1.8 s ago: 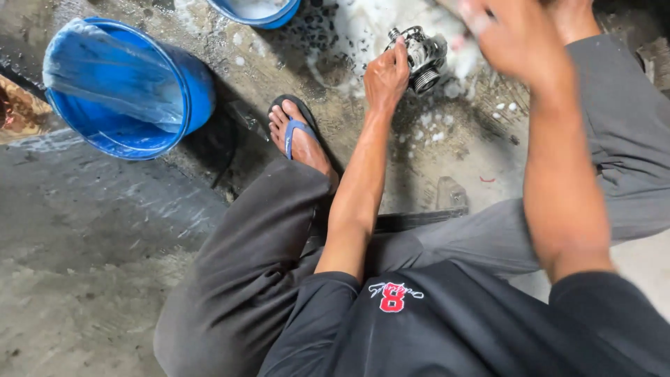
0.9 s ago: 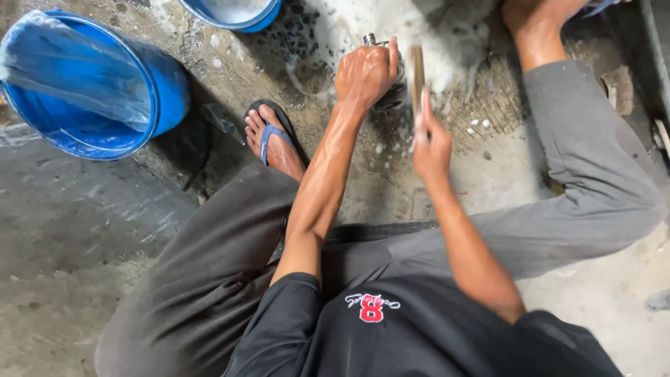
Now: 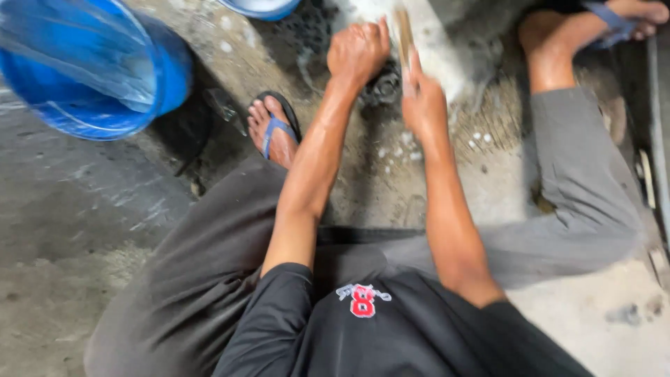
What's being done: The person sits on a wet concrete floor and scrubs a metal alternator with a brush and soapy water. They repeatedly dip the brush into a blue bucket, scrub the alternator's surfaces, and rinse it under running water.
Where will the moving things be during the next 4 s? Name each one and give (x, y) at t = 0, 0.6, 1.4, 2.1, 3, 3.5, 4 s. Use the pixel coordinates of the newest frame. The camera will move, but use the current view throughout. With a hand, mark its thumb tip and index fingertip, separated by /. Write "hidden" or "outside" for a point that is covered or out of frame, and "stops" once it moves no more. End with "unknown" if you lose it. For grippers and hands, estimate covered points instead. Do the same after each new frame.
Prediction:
metal alternator: (381, 73) (384, 72) (391, 69) (389, 65) (379, 65) (387, 63) (394, 61)
wooden-handled scrub brush: (404, 44) (406, 59) (412, 44) (417, 61) outside outside outside
left hand: (385, 21)/(370, 36) (387, 14)/(374, 44) (395, 10)/(384, 29) (392, 11)/(379, 29) (347, 38)/(348, 53) (348, 50)/(351, 62) (363, 27)/(356, 49)
right hand: (407, 73)/(413, 48) (412, 96)/(417, 71) (418, 72)/(422, 48) (421, 91)/(424, 70) (327, 0)/outside outside (431, 15)/outside

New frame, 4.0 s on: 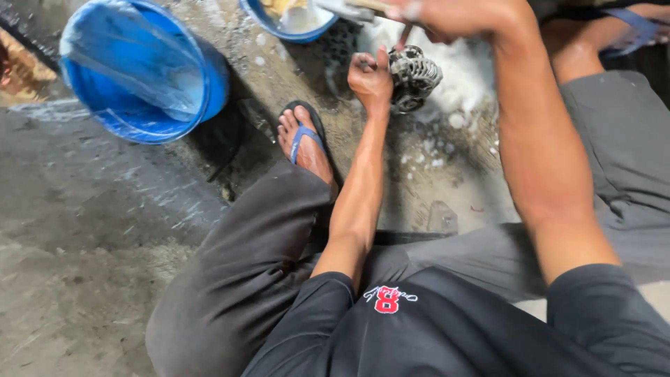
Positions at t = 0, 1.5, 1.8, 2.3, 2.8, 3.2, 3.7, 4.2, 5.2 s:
metal alternator: (411, 78) (428, 82) (412, 83) (415, 82) (418, 91) (417, 76) (422, 83) (426, 83) (394, 80)
wooden-handled scrub brush: (358, 7) (457, 77) (432, 79) (440, 82) (447, 84) (445, 71) (445, 111) (461, 71) (449, 59)
left hand: (382, 48)/(375, 68) (401, 53)/(396, 69) (382, 57)/(378, 75) (392, 58)/(387, 67) (398, 62)/(388, 63) (391, 55)/(383, 59) (393, 54)/(387, 64) (396, 63)/(388, 65) (376, 56)/(374, 64)
right hand: (446, 35)/(393, 14) (447, 113)/(458, 90) (429, 115)/(425, 101) (434, 125)/(444, 101) (441, 117)/(451, 95) (441, 104)/(447, 81) (440, 136)/(453, 114) (453, 107)/(465, 88) (440, 86)/(456, 56)

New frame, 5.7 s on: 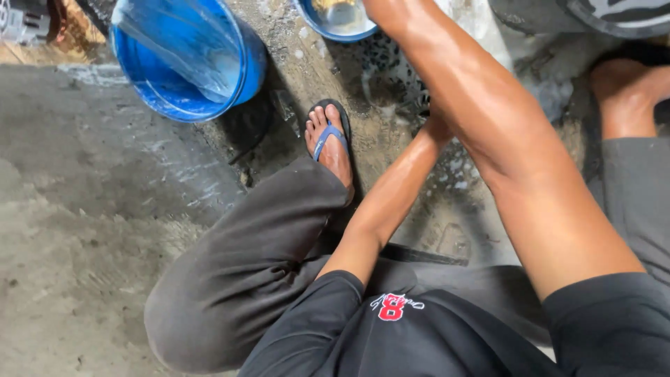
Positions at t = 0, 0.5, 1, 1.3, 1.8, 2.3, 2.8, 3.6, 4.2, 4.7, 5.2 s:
metal alternator: (449, 94) (457, 101) (458, 91) (460, 95) (461, 94) (459, 95) (454, 92) (456, 100) (457, 96) (464, 86) (465, 93)
wooden-handled scrub brush: (498, 73) (496, 74) (494, 74) (489, 77) (479, 124) (475, 84) (478, 108) (477, 94) (483, 134) (493, 72) (498, 127)
left hand: (468, 82)/(461, 91) (467, 73)/(461, 68) (455, 61)/(460, 43) (458, 63)/(463, 52) (454, 55)/(455, 42) (444, 56)/(438, 36) (442, 58)/(441, 52) (448, 65)/(448, 56) (447, 63)/(449, 53) (452, 66)/(456, 55) (454, 62)/(454, 55)

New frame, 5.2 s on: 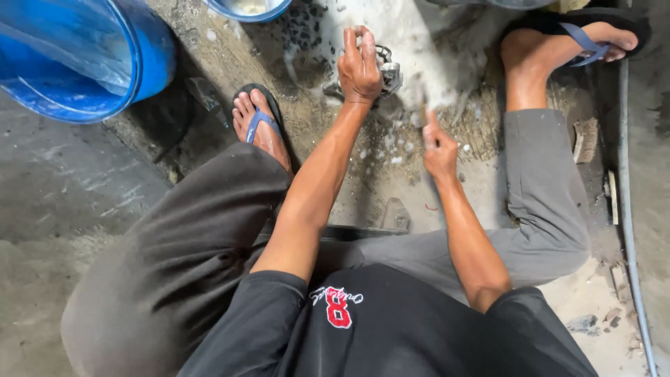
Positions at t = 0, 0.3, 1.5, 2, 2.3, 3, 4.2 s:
metal alternator: (383, 73) (378, 72) (374, 69) (383, 76) (385, 75) (382, 71) (371, 105)
wooden-handled scrub brush: (423, 105) (399, 65) (392, 50) (416, 91) (411, 78) (403, 60) (408, 120)
left hand: (367, 42)/(368, 33) (366, 44)/(365, 28) (363, 47)/(365, 37) (368, 44)/(369, 33) (365, 43)/(369, 34) (364, 40)/(366, 35) (356, 111)/(365, 115)
right hand: (428, 124)/(433, 107) (407, 98)/(410, 77) (411, 92)/(414, 74) (424, 112)/(427, 95) (418, 109)/(422, 90) (410, 96)/(416, 77) (381, 132)/(384, 127)

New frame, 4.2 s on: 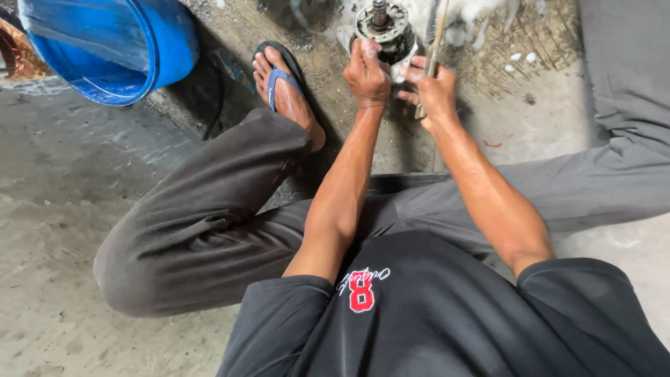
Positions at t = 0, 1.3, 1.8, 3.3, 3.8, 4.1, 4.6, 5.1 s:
metal alternator: (383, 36) outside (370, 6) (339, 24) (341, 21) (343, 18) (336, 16) (342, 27)
wooden-handled scrub brush: (434, 44) outside outside outside outside outside outside outside
left hand: (362, 45)/(377, 49) outside (402, 39)/(334, 8) (358, 29)/outside (369, 20)/outside (360, 16)/outside (348, 11)/outside (357, 21)/outside
right hand: (402, 66)/(408, 61) outside outside outside unknown

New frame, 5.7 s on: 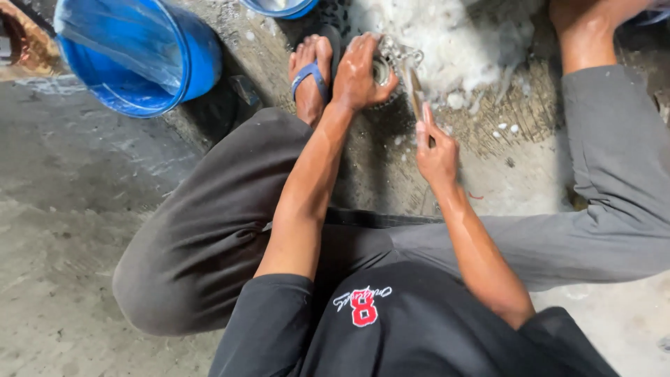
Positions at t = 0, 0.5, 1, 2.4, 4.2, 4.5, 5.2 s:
wooden-handled scrub brush: (416, 92) (418, 66) (407, 31) (420, 67) (417, 91) (413, 89) (428, 86)
left hand: (393, 69)/(382, 39) (404, 73)/(393, 35) (402, 72)/(392, 38) (403, 59)/(392, 20) (399, 61)/(391, 34) (396, 60)/(388, 37) (401, 68)/(389, 48)
right hand: (418, 116)/(420, 97) (419, 100)/(427, 81) (414, 69)/(420, 51) (409, 101)/(426, 83) (422, 125)/(428, 104) (420, 124)/(427, 101) (439, 119)/(441, 95)

